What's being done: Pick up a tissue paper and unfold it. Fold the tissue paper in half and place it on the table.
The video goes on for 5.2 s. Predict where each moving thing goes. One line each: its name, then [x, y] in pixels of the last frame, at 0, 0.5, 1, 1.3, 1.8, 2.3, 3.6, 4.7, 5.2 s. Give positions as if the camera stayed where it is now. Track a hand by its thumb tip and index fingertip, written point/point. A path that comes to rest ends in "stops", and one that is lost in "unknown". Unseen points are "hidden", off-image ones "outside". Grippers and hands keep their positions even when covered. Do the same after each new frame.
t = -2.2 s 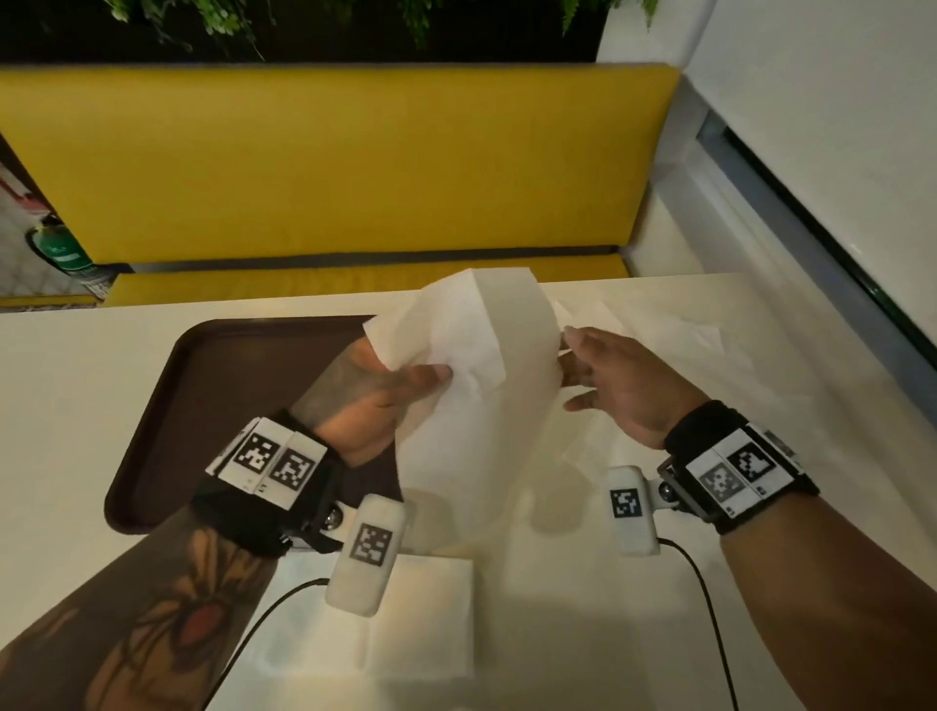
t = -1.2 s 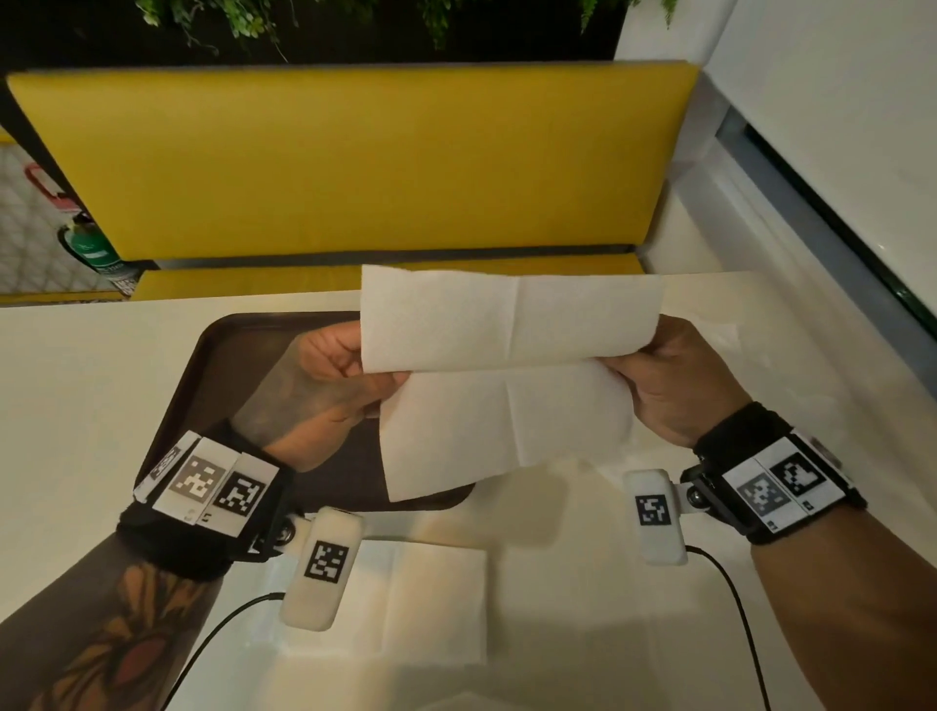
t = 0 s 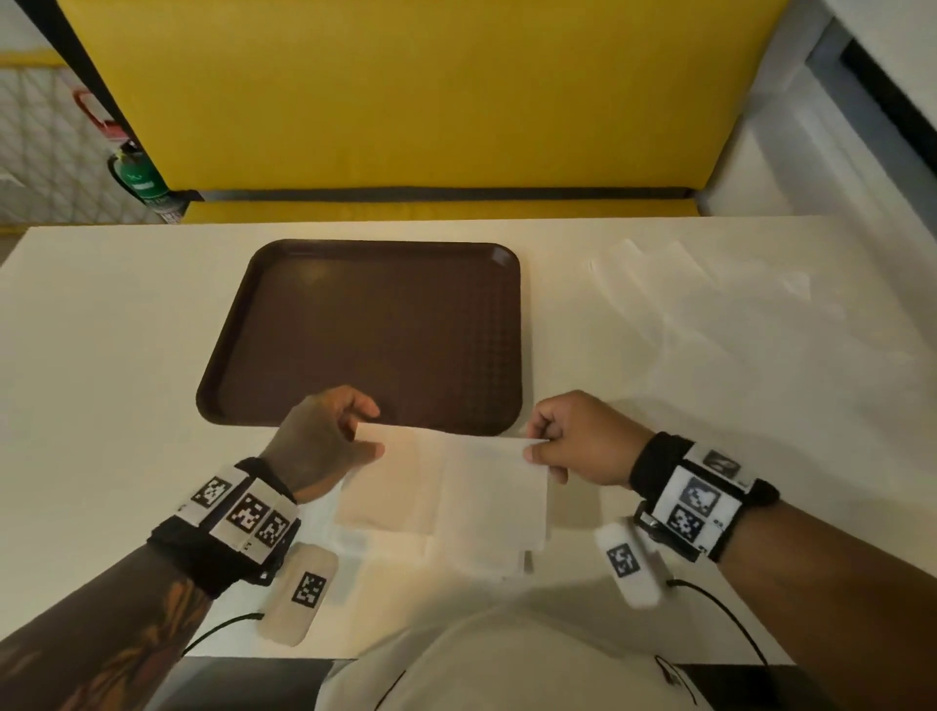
white tissue paper: [444, 495] [423, 528] [429, 518] [489, 511] stops
white tissue paper: hidden hidden hidden hidden hidden [746, 286] [641, 183] [601, 246] [496, 365]
left hand: [383, 448]/[377, 416] [381, 486]/[371, 435] [378, 479]/[380, 455] [473, 409]/[472, 411] [556, 398]/[556, 392] [651, 409]/[623, 340] [467, 285]/[471, 253] [438, 289]/[436, 262] [395, 347]/[386, 354]
right hand: [527, 452]/[533, 450] [490, 488]/[500, 450] [484, 499]/[487, 475] [549, 406]/[562, 401] [682, 382]/[679, 381] [618, 309]/[632, 324] [650, 289]/[638, 275] [623, 289]/[617, 272] [565, 355]/[564, 361]

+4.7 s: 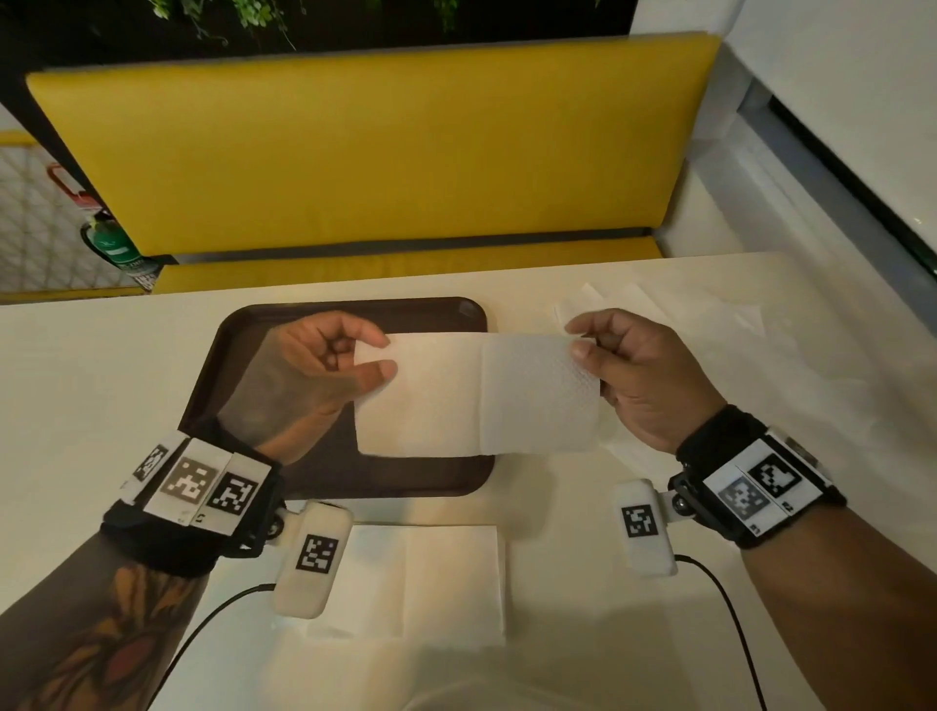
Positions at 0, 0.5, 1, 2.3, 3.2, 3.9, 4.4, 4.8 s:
white tissue paper: [479, 394] [386, 517] [348, 632] [462, 568] stops
white tissue paper: hidden hidden hidden hidden [502, 333] [543, 403] [500, 346] [487, 340]
left hand: [392, 365]/[388, 338] [357, 418]/[349, 425] [341, 537]/[325, 525] [520, 428]/[530, 417] [529, 354]/[543, 378] [480, 390]/[499, 354] [416, 334]/[432, 334] [414, 349]/[425, 337]
right hand: [575, 348]/[567, 333] [526, 414]/[526, 420] [478, 536]/[486, 529] [594, 380]/[601, 374] [515, 379]/[522, 371] [570, 342]/[532, 379] [568, 346]/[549, 339] [565, 337]/[543, 318]

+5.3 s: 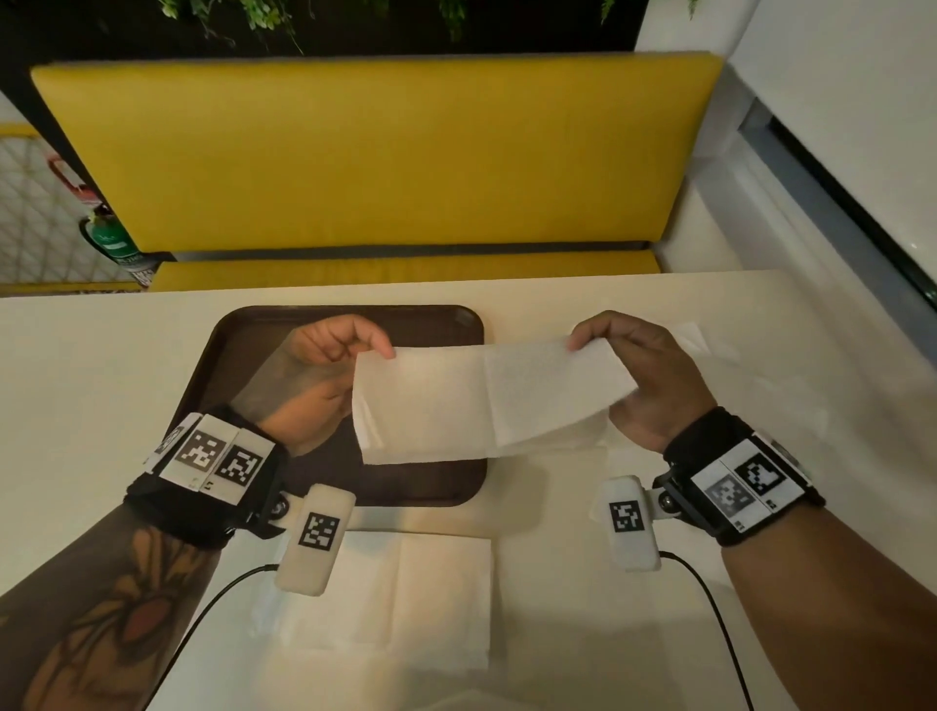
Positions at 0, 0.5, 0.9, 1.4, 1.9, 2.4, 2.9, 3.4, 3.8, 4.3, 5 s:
white tissue paper: [488, 399] [449, 429] [398, 510] [362, 621] [383, 610] [437, 601] stops
white tissue paper: hidden hidden hidden hidden hidden hidden hidden [557, 352] [534, 357] [520, 394] [437, 408]
left hand: [384, 354]/[390, 355] [384, 385]/[377, 348] [345, 428]/[336, 400] [331, 547]/[322, 521] [360, 555]/[376, 518] [446, 449]/[453, 451] [506, 451]/[509, 451] [534, 475]/[495, 375] [501, 447]/[477, 361] [455, 403]/[446, 396] [432, 386]/[443, 363]
right hand: [590, 350]/[576, 355] [556, 374]/[554, 364] [519, 444]/[516, 436] [459, 558]/[466, 542] [428, 574]/[431, 551] [552, 417]/[583, 391] [603, 391]/[599, 392] [571, 327]/[556, 341] [564, 318]/[535, 319] [587, 328]/[597, 315] [483, 407]/[469, 403]

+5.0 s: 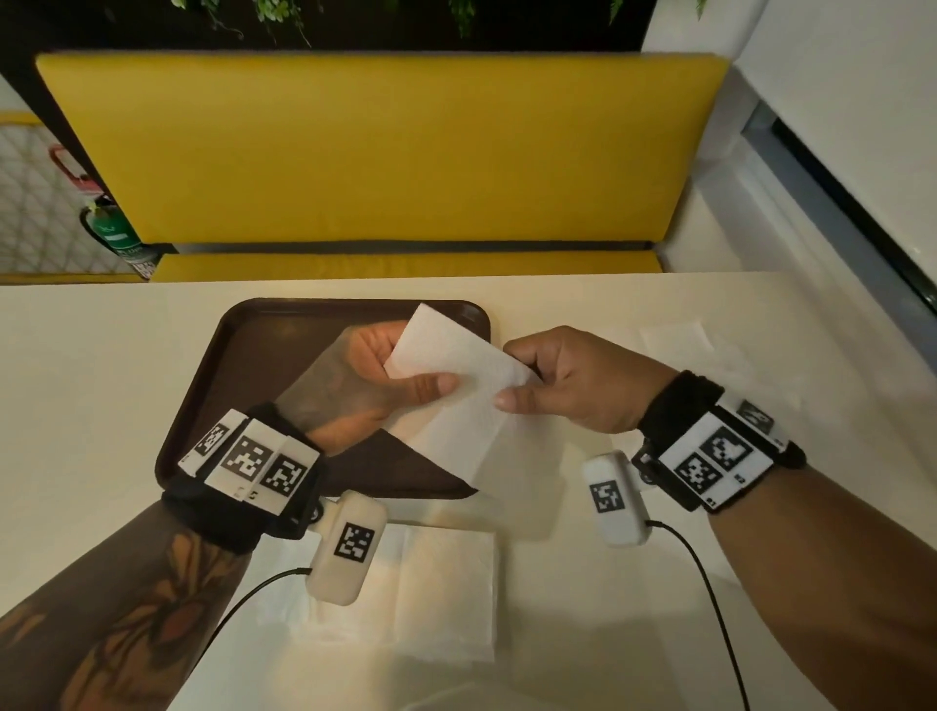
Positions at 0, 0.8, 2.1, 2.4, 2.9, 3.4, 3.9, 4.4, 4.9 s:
white tissue paper: [461, 393] [392, 459] [376, 629] [437, 580] stops
white tissue paper: hidden hidden hidden hidden hidden [565, 373] [491, 362] [480, 387] [464, 357]
left hand: [449, 375]/[458, 354] [366, 387]/[369, 393] [354, 543]/[359, 529] [410, 468]/[416, 473] [491, 443]/[497, 445] [518, 395]/[527, 410] [477, 377]/[487, 367] [410, 346]/[428, 327] [367, 342]/[386, 331]
right hand: [497, 398]/[483, 394] [525, 396]/[526, 402] [452, 573]/[458, 553] [511, 473]/[526, 468] [603, 398]/[600, 401] [548, 389]/[548, 378] [502, 406]/[506, 398] [530, 370]/[513, 366] [556, 344]/[543, 341]

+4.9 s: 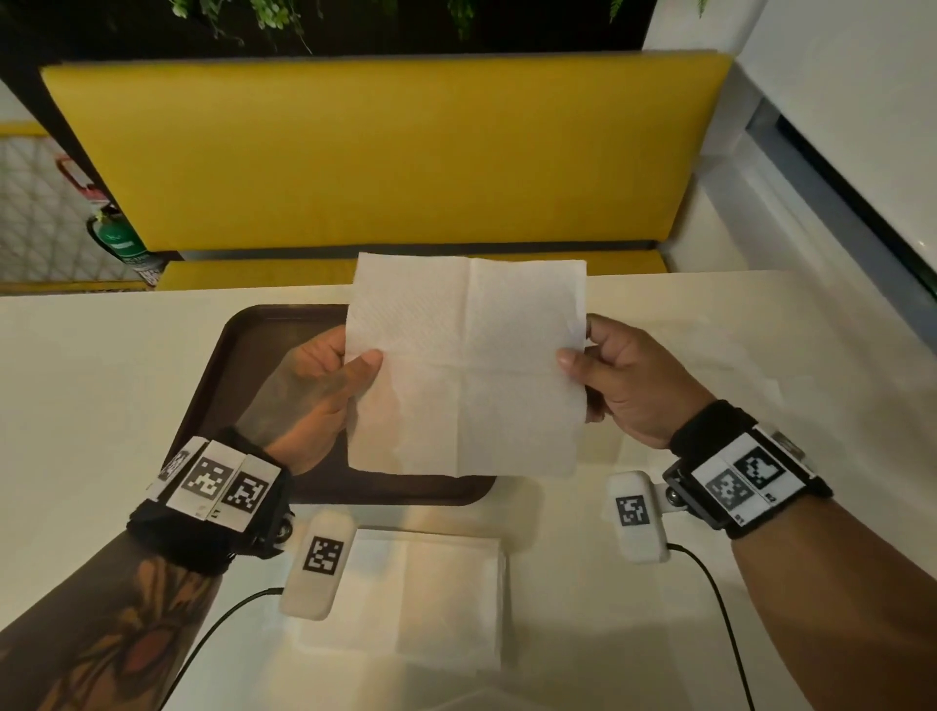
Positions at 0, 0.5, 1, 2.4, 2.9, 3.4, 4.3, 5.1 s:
white tissue paper: [466, 365] [469, 387] [466, 432] [380, 639] [456, 609] stops
left hand: [368, 350]/[387, 338] [369, 368]/[394, 343] [384, 372]/[385, 382] [357, 545]/[369, 526] [467, 442]/[472, 451] [520, 443]/[521, 450] [505, 389]/[524, 377] [464, 368]/[470, 357]
right hand: [558, 350]/[546, 346] [567, 354]/[547, 334] [560, 363]/[558, 352] [443, 575]/[444, 554] [601, 436]/[629, 435] [664, 427]/[658, 433] [596, 371]/[604, 368] [616, 371]/[602, 348]

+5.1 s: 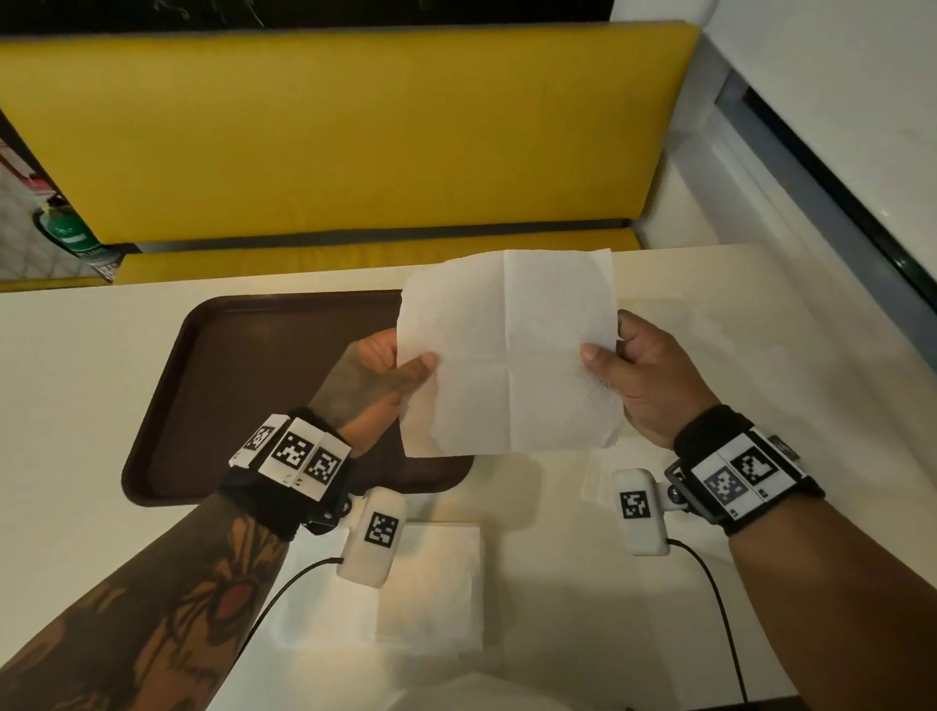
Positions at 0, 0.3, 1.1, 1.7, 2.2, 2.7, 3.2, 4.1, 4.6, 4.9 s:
white tissue paper: [508, 355] [500, 395] [457, 414] [362, 598] [356, 611] [425, 598] stops
white tissue paper: hidden hidden hidden hidden hidden hidden hidden hidden [504, 333] [518, 377]
left hand: [432, 353]/[439, 341] [412, 349]/[419, 345] [382, 372]/[374, 343] [323, 536]/[310, 502] [351, 555]/[354, 517] [397, 452]/[402, 457] [469, 428]/[471, 435] [478, 431]/[478, 433] [437, 358]/[461, 383] [421, 343]/[456, 348]
right hand: [587, 349]/[572, 326] [590, 367]/[578, 359] [546, 366]/[544, 373] [453, 537]/[466, 528] [415, 560]/[410, 530] [534, 422]/[561, 416] [608, 409]/[612, 416] [612, 392]/[608, 400] [541, 312]/[540, 338] [573, 335]/[557, 328]

